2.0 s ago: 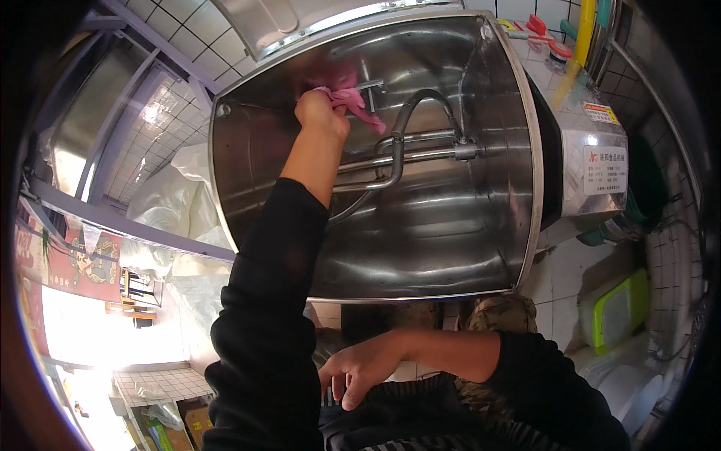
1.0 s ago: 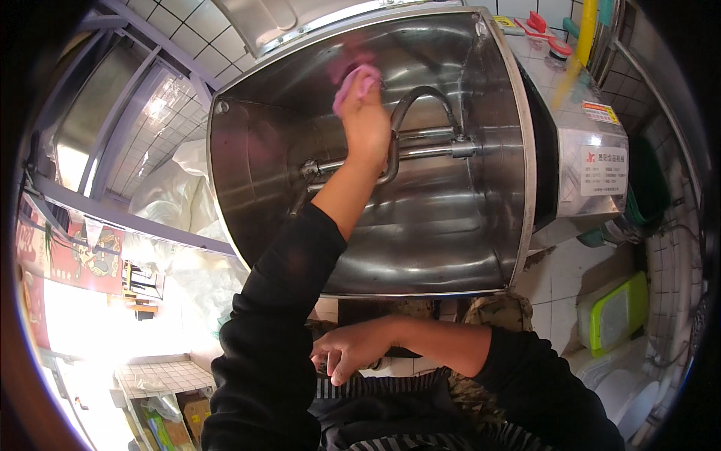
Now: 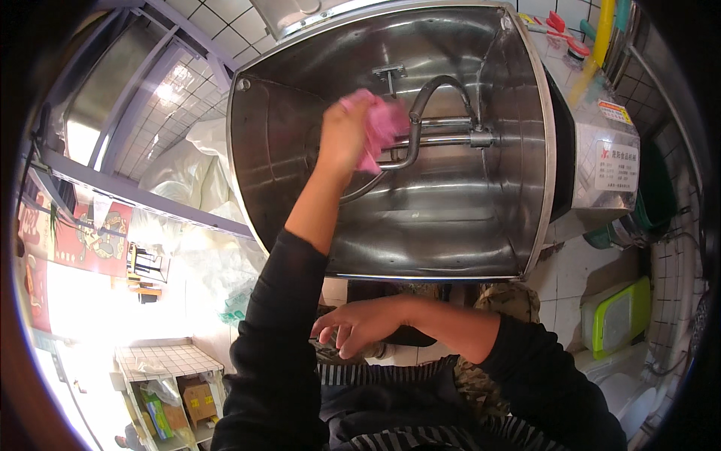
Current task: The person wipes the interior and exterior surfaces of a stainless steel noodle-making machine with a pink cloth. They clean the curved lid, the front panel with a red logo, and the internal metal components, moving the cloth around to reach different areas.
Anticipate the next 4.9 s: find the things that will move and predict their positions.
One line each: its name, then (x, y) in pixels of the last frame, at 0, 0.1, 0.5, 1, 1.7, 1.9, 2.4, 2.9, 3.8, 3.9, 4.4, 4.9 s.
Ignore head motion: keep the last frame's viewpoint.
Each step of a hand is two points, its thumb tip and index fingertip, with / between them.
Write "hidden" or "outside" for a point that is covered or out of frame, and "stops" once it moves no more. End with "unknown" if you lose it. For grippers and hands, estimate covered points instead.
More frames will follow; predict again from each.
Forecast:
pink cloth: (379, 124) (402, 162) (380, 165) (432, 176) (418, 171) (449, 147) (427, 127) (427, 150) (420, 117) (433, 126) (433, 125) (426, 133)
left hand: (364, 100)/(380, 109) (392, 139)/(395, 143) (365, 182)/(368, 157) (427, 163)/(407, 160) (415, 170)/(404, 148) (434, 124)/(416, 113) (417, 120)/(412, 93) (416, 156)/(411, 144) (443, 93)/(429, 100) (451, 94)/(447, 93) (415, 120)/(405, 118) (434, 105)/(434, 92)
right hand: (345, 358)/(315, 337) (347, 358)/(318, 339) (348, 351)/(318, 330) (351, 352)/(322, 330) (349, 351)/(322, 327) (350, 349)/(325, 325) (350, 348)/(326, 324) (349, 343)/(323, 321) (353, 343)/(329, 320) (358, 343)/(334, 321) (352, 343)/(329, 319) (355, 347)/(332, 325)

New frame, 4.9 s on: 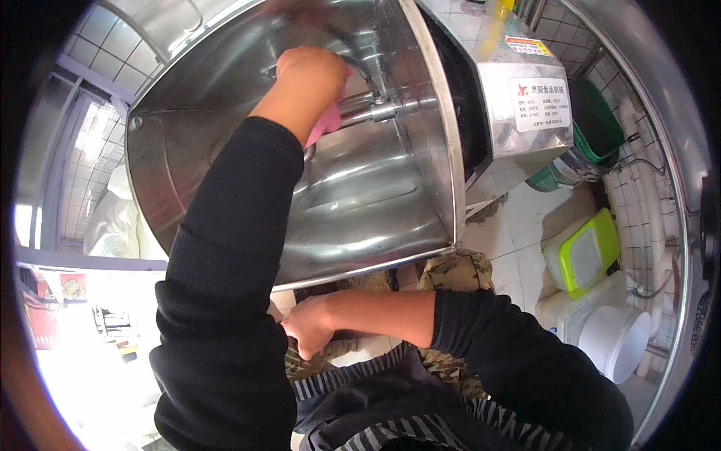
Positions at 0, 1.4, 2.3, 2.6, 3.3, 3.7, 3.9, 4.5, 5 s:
left hand: (329, 89)/(328, 76) (320, 90)/(297, 95) stops
right hand: (313, 355)/(286, 338) outside outside outside outside outside outside outside outside

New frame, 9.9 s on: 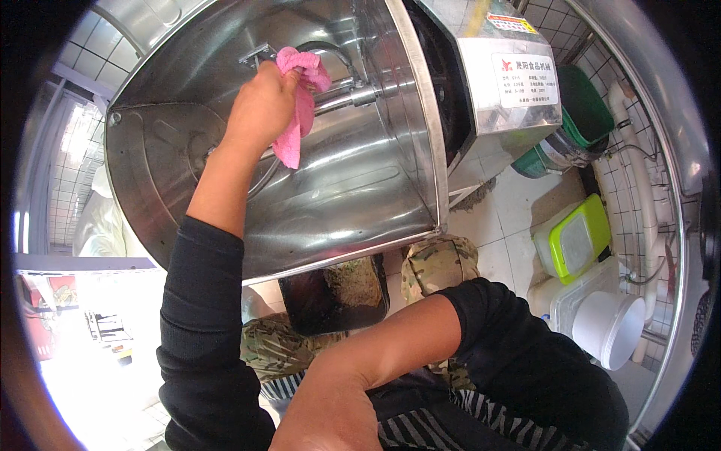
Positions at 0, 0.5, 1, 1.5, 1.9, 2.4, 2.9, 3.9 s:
pink cloth: (302, 101) (297, 100) (288, 129) (268, 169) (312, 131) (325, 93) (285, 155) (262, 167)
left hand: (296, 70)/(275, 81) (273, 75)/(280, 99) (270, 160)/(267, 149) (247, 175)/(239, 159) (313, 152)/(308, 151) (321, 122)/(314, 107) (275, 162)/(266, 150) (249, 173)/(248, 163)
right hand: outside outside (265, 388)/(256, 401) (266, 384)/(256, 393) (281, 373)/(271, 379) (302, 339)/(274, 325) (277, 355)/(264, 351) (269, 362)/(259, 355)

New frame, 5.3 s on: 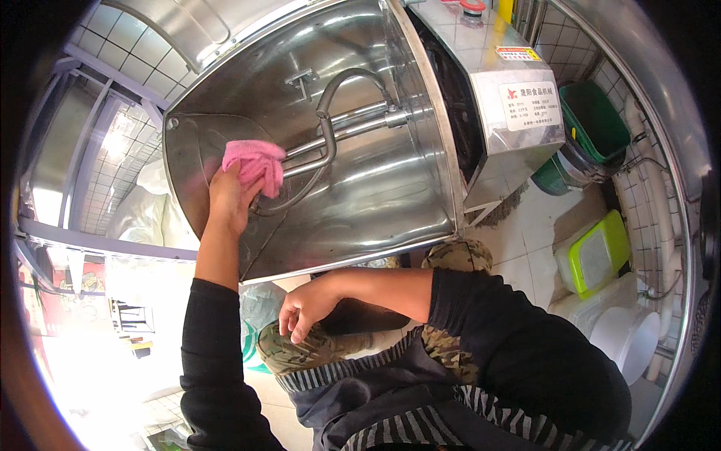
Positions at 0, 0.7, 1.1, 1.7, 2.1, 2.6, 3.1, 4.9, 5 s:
pink cloth: (255, 162) (343, 146) (292, 139) (297, 121) (285, 109) (288, 56) outside (442, 175) (446, 194)
left hand: (243, 164)/(252, 157) (314, 144)/(328, 138) (273, 139)/(277, 140) (296, 110)/(304, 107) (258, 99)/(266, 93) (295, 56)/(268, 46) (362, 52)/outside (454, 245)/(459, 233) (450, 261)/(462, 246)
right hand: (297, 344)/(286, 335) (296, 343)/(285, 332) (300, 343)/(286, 327) (307, 342)/(293, 324) (309, 338)/(291, 318) (313, 333)/(299, 315) (314, 331)/(300, 312) (295, 315)/(295, 297) (295, 315)/(296, 298)

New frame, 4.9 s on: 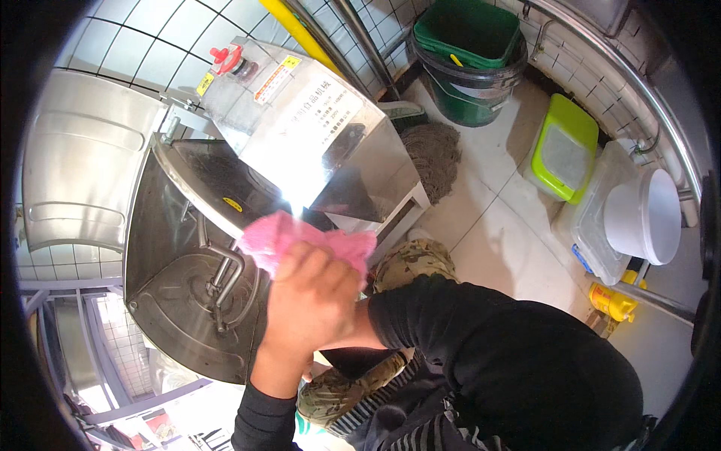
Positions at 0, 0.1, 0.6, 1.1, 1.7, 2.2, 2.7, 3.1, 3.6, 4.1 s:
pink cloth: (302, 241) (319, 251) (187, 141) (127, 238) (159, 220) (144, 293) (139, 321) (153, 331) (213, 367) (264, 372)
left hand: (352, 291)/(349, 278) (360, 303)/(362, 285) (161, 170)/(165, 146) (106, 235)/(105, 233) (134, 179)/(143, 174) (121, 274)/(129, 269) (138, 336)/(138, 334) (147, 329)/(156, 323) (216, 361)/(219, 360) (262, 367)/(264, 356)
right hand: (312, 380)/(306, 366) (313, 380)/(306, 366) (309, 387)/(302, 373) (303, 395)/(295, 380) (314, 383)/(306, 368) (317, 381)/(308, 366) (315, 379)/(305, 364) (319, 367)/(310, 351) (320, 359)/(311, 341) (315, 352)/(307, 333)

